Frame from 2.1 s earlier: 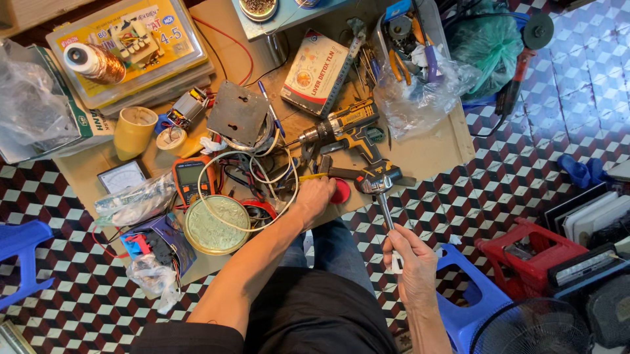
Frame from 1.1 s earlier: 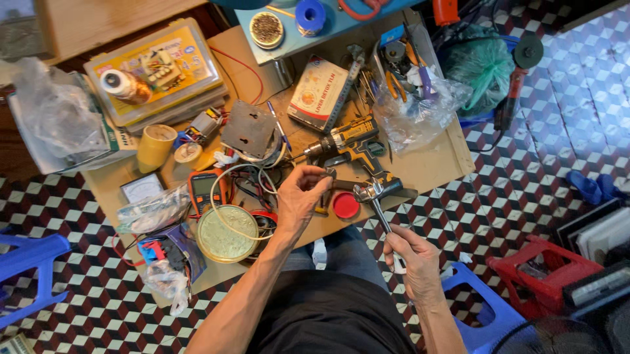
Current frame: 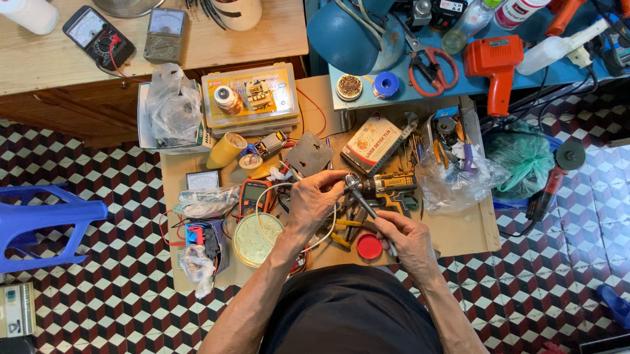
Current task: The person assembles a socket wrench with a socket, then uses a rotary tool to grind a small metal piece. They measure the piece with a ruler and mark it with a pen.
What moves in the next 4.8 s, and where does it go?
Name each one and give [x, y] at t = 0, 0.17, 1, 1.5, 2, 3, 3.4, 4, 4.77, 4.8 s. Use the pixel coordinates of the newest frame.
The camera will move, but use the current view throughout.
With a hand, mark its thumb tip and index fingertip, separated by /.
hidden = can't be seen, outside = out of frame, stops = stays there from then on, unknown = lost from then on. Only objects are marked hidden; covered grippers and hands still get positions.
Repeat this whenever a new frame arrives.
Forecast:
metal hand blender shaft with white coupling: [366, 206] [367, 205] [372, 211] [377, 201] [380, 193] [378, 178] [370, 177] stops
left hand: [343, 183]/[345, 172] [344, 182]/[345, 169] [339, 194]/[341, 187] [338, 187]/[340, 181] [336, 182]/[339, 175] [345, 178]/[332, 150] [344, 180]/[331, 152] [359, 180]/[352, 169] [348, 185]/[345, 170] [348, 186]/[346, 171]
right hand: [380, 222]/[373, 216] [381, 222]/[374, 216] [406, 204]/[385, 207] [417, 209]/[398, 197] [431, 200]/[416, 186] [429, 193]/[421, 178] [417, 182]/[414, 182] [403, 183]/[402, 179] stops

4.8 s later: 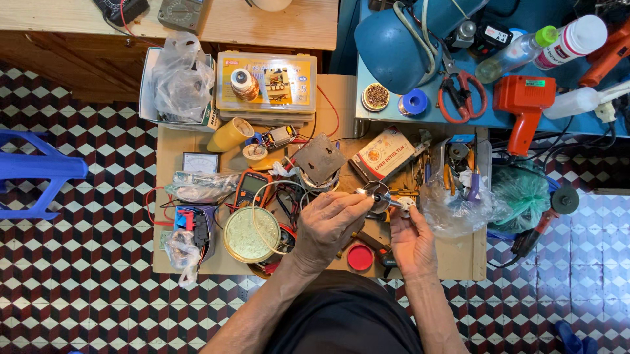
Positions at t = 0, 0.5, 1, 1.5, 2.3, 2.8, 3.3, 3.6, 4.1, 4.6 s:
metal hand blender shaft with white coupling: [387, 200] [386, 201] [384, 204] [380, 208] [372, 206] [372, 204] [363, 201] [361, 200] [368, 200] [366, 207]
left hand: [366, 213]/[369, 199] [365, 217]/[376, 202] [360, 224]/[374, 207] [364, 227]/[377, 211] [358, 219]/[366, 206] [359, 224]/[369, 207] [346, 209]/[341, 185] [335, 202]/[334, 185] [332, 197]/[336, 186] [325, 202]/[327, 195]
right hand: [413, 209]/[411, 202] [409, 207]/[407, 201] [405, 209]/[402, 202] [396, 212]/[391, 208] [390, 215]/[383, 213] [384, 210]/[380, 204] [385, 210]/[377, 207] [392, 208]/[385, 204] [406, 206]/[403, 204] [409, 211]/[408, 212]

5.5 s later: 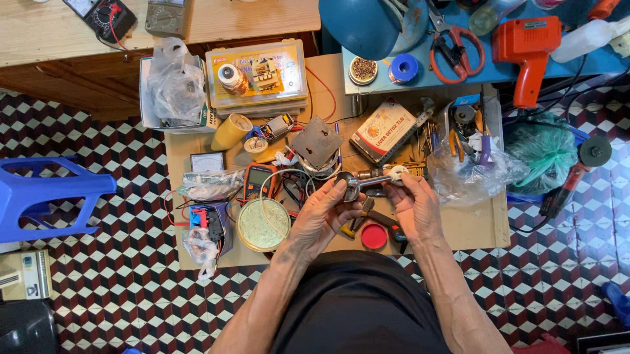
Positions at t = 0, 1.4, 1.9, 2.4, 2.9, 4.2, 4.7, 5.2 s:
metal hand blender shaft with white coupling: [368, 182] [368, 179] [369, 178] [370, 183] [368, 179] [353, 138] [348, 113] [331, 128]
left hand: [338, 184]/[351, 185] [347, 179]/[367, 173] [353, 175]/[368, 172] [359, 180]/[370, 176] [358, 192]/[351, 166] [359, 154]/[333, 115] [355, 124]/[321, 87] [344, 130]/[342, 123]
right hand: [407, 176]/[405, 174] [382, 176]/[372, 175] [378, 180]/[371, 180] [378, 179]/[369, 176] [378, 179]/[368, 175] [358, 140]/[351, 136] [361, 119]/[351, 115] [361, 131]/[357, 127]

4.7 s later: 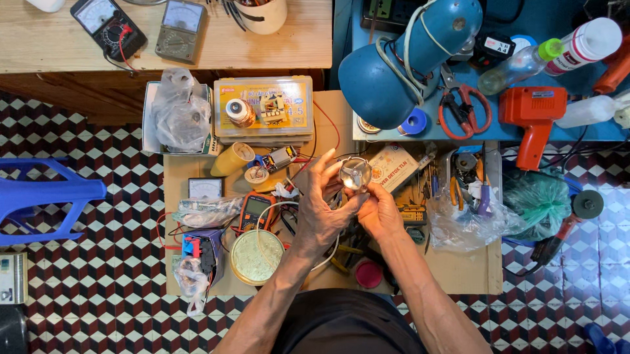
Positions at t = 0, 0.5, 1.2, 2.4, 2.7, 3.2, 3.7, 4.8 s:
metal hand blender shaft with white coupling: [355, 175] [336, 183] [366, 207] [370, 226] [363, 221] [363, 217] [365, 216] [378, 229]
left hand: [364, 197]/[332, 155] [350, 192]/[349, 182] [375, 222]/[370, 224] [366, 238]/[372, 233] [347, 239]/[350, 215] [345, 219]/[357, 214] [362, 220]/[363, 210] [371, 237]/[377, 225]
right hand: [367, 176]/[356, 169] [366, 188]/[361, 181] [389, 221]/[382, 214] [379, 220]/[372, 219] [378, 210]/[371, 205] [381, 210]/[372, 205] [382, 210]/[373, 205] [387, 213]/[376, 211]

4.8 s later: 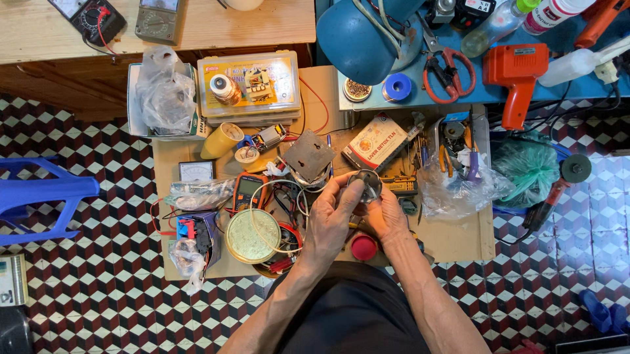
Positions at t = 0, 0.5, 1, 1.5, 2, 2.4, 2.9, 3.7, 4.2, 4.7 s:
metal hand blender shaft with white coupling: [365, 187] [335, 180] [316, 168] [337, 174] [342, 176] [350, 177] [355, 177] [307, 158] [310, 155] [317, 154]
left hand: [356, 187]/[363, 179] [352, 185]/[352, 174] [334, 172]/[337, 170] [349, 182]/[350, 178] [347, 188]/[345, 189] [347, 193]/[347, 194] [352, 192]/[350, 189] [326, 168]/[321, 164] [329, 166]/[321, 166] [335, 165]/[325, 167]
right hand: [375, 176]/[365, 175] [366, 176]/[361, 173] [359, 182]/[347, 177] [366, 184]/[355, 178] [362, 190]/[354, 189] [362, 192]/[354, 190] [363, 192]/[355, 190] [347, 178]/[334, 177] [349, 176]/[337, 175] [350, 177]/[340, 174]

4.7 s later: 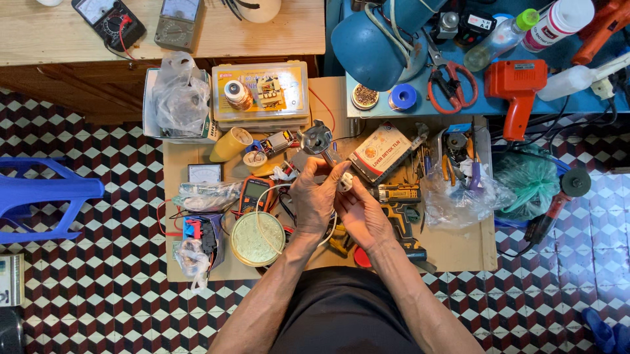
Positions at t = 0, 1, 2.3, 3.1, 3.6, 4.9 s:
metal hand blender shaft with white coupling: [327, 156] [346, 171] [363, 180] [292, 158] [288, 163] [285, 173]
left hand: [345, 166]/[335, 169] [360, 178]/[346, 178] [360, 191]/[357, 187] [314, 161]/[314, 163] [307, 164]/[310, 165] [301, 174]/[304, 174]
right hand: [358, 180]/[347, 177] [365, 183]/[353, 184] [371, 189]/[355, 190] [353, 182]/[335, 178] [339, 187]/[333, 183] [335, 198]/[329, 194]

